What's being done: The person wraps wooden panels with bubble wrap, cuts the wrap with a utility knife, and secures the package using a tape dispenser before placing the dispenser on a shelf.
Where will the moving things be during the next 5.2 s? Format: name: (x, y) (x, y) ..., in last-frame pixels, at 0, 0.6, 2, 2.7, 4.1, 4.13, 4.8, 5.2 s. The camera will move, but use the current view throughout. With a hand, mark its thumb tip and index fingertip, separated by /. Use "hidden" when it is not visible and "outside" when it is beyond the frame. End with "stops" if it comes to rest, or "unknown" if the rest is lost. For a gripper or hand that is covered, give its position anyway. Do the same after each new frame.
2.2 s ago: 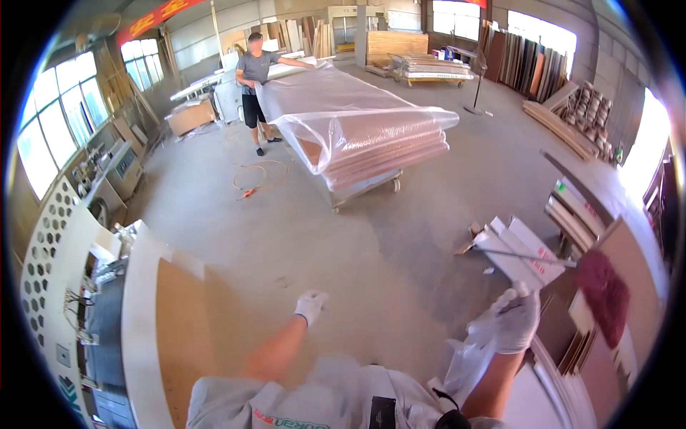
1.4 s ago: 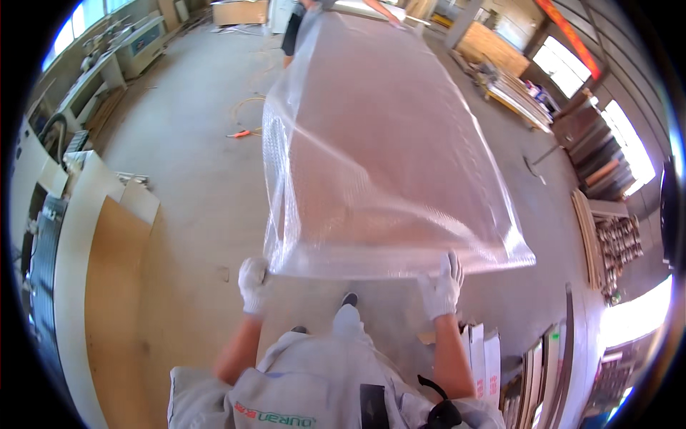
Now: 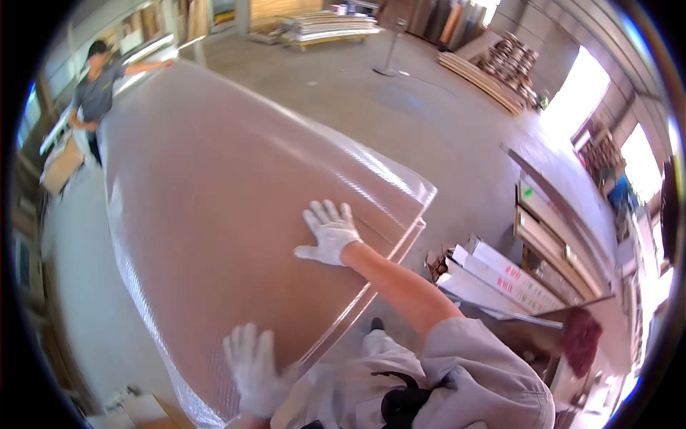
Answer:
bubble wrap sheet: (241, 204) (337, 138) (210, 104) (181, 64) (159, 47) (159, 47) (155, 65) (155, 61)
left hand: (288, 366)/(259, 336) (286, 212)/(248, 203) (221, 131)/(202, 141) (191, 80)/(180, 85) (168, 74)/(167, 75) (168, 74)/(166, 75) (176, 64)/(173, 64) (175, 65)/(173, 66)
right hand: (300, 252)/(310, 212) (379, 237)/(373, 202) (328, 95)/(326, 97) (273, 71)/(277, 74) (165, 61)/(157, 54) (165, 61)/(157, 54) (197, 79)/(198, 80) (201, 93)/(206, 94)

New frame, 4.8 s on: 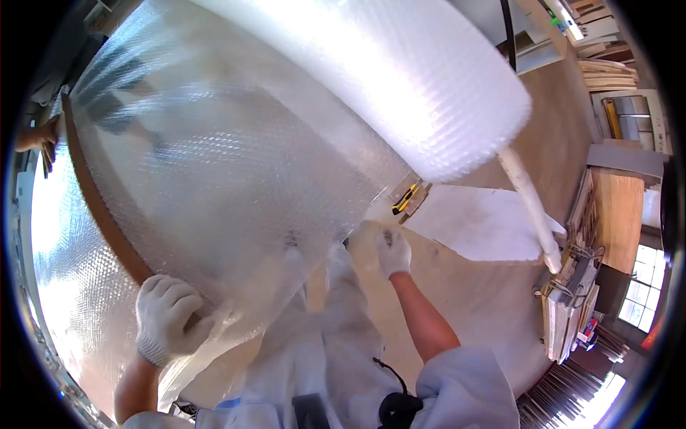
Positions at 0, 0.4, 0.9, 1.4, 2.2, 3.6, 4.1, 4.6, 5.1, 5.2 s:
bubble wrap sheet: (118, 214) (98, 249) (75, 320) (73, 284) (83, 309) (68, 256) (73, 238) (65, 261) (72, 229) (81, 243)
yellow and black utility knife: (405, 198) (415, 201) (378, 261) (108, 97) (173, 200) (106, 91) (99, 26) (194, 133) (389, 214) (393, 215)
left hand: (208, 319)/(197, 311) (211, 311)/(202, 300) (205, 280)/(195, 277) (235, 305)/(226, 305) (224, 299)/(212, 304) (170, 296)/(135, 291) (166, 294)/(136, 288) (172, 280)/(135, 252) (142, 267)/(116, 237) (136, 269)/(110, 240)
right hand: (381, 234)/(387, 229) (403, 191)/(405, 201) (360, 276)/(363, 254) (117, 105)/(127, 96) (202, 205)/(212, 196) (115, 77)/(119, 75) (109, 24)/(115, 20) (219, 140)/(225, 145) (388, 209)/(392, 208) (397, 208)/(401, 207)

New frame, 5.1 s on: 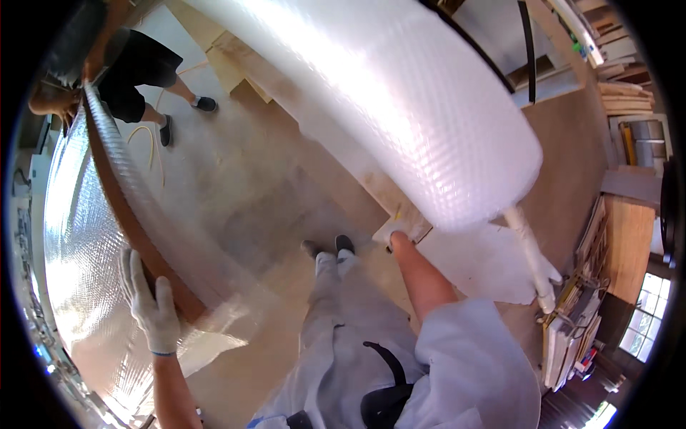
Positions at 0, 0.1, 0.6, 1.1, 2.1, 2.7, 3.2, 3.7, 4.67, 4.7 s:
bubble wrap sheet: (91, 241) (100, 254) (93, 295) (93, 316) (95, 316) (97, 317) (90, 325) (84, 322) (113, 238) (110, 239)
yellow and black utility knife: (392, 238) (396, 238) (416, 237) stops
left hand: (157, 280)/(133, 251) (151, 280)/(127, 253) (152, 286)/(123, 262) (199, 283)/(183, 253) (202, 283)/(204, 266) (204, 296)/(207, 283) (209, 293)/(210, 276) (186, 290)/(192, 273) (200, 348)/(194, 345) (198, 351)/(194, 347)
right hand: (392, 231)/(396, 231) (401, 231)/(406, 230) (256, 236)/(255, 225) (203, 283)/(202, 269) (234, 252)/(243, 251) (250, 281)/(254, 270) (234, 293)/(222, 291) (188, 276)/(190, 271) (204, 130)/(228, 110) (201, 129)/(227, 107)

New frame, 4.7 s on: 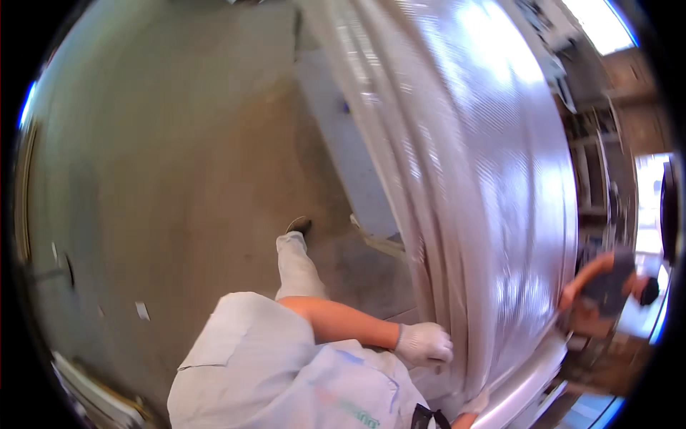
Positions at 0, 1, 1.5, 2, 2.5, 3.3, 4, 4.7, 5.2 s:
bubble wrap sheet: (488, 182) (512, 88) (483, 89) (500, 160) (518, 248) (533, 219) (563, 265) (562, 297) (559, 287)
orange tape dispenser with yellow tape: hidden (348, 94) (334, 140) (246, 161) (584, 211) (562, 310) (541, 347) (489, 389) (496, 384)
left hand: (436, 359)/(440, 356) (355, 109)/(352, 99) (337, 164)/(338, 154) (253, 183)/(247, 176) (538, 230)/(549, 211) (531, 322)/(546, 325) (521, 342)/(529, 346) (489, 352)/(500, 356) (491, 346)/(492, 348)
right hand: (487, 380)/(481, 377) (521, 315)/(520, 327) (523, 340)/(517, 354) (473, 356)/(462, 366) (475, 349)/(458, 348) (461, 359)/(442, 363) (535, 355)/(533, 353) (484, 398)/(482, 390) (490, 394)/(488, 385)

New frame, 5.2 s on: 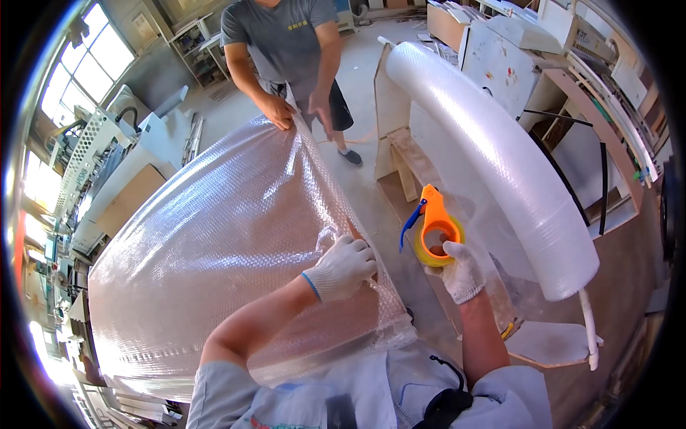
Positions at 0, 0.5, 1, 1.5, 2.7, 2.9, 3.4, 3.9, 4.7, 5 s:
bubble wrap sheet: (236, 257) (231, 257) (234, 262) (192, 278) (248, 285) (250, 290) (254, 295) (260, 305) (257, 309) (237, 301)
orange tape dispenser with yellow tape: (435, 230) (425, 231) (437, 238) (374, 234) (274, 248) stops
left hand: (363, 278)/(368, 273) (370, 282)/(372, 280) (368, 284)/(372, 283) (242, 258)/(255, 266) (345, 260)/(353, 264) (359, 251)/(368, 252) (382, 256)/(387, 251) (393, 264)/(376, 260) (382, 307)/(380, 272) (377, 311)/(383, 279)
right hand: (449, 244)/(442, 234) (441, 242)/(433, 234) (454, 250)/(446, 234) (397, 244)/(383, 229) (384, 296)/(387, 292) (373, 305)/(376, 300) (373, 343)/(369, 332) (427, 327)/(417, 322) (395, 328)/(388, 335) (391, 315)/(386, 321)

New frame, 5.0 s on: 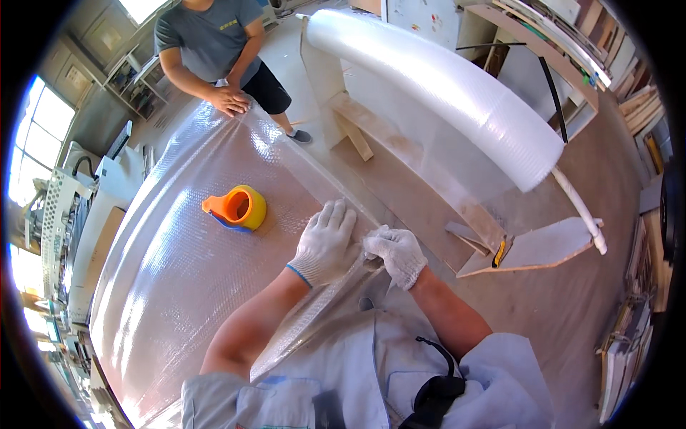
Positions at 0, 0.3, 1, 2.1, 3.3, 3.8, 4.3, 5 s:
bubble wrap sheet: (209, 263) (206, 259) (193, 241) (189, 241) (206, 229) (196, 230) (194, 230) (203, 250)
left hand: (354, 245)/(348, 210) (358, 260)/(356, 231) (352, 254)/(347, 248) (353, 247)/(345, 245) (350, 249)/(345, 239) (349, 247)/(341, 245) (358, 250)/(351, 243) (364, 237)/(355, 220)
right hand: (368, 241)/(366, 250) (357, 233)/(357, 241) (374, 243)/(366, 224) (367, 233)/(363, 230) (368, 233)/(367, 228) (368, 228)/(367, 222) (379, 230)/(379, 225) (369, 221)/(348, 194)

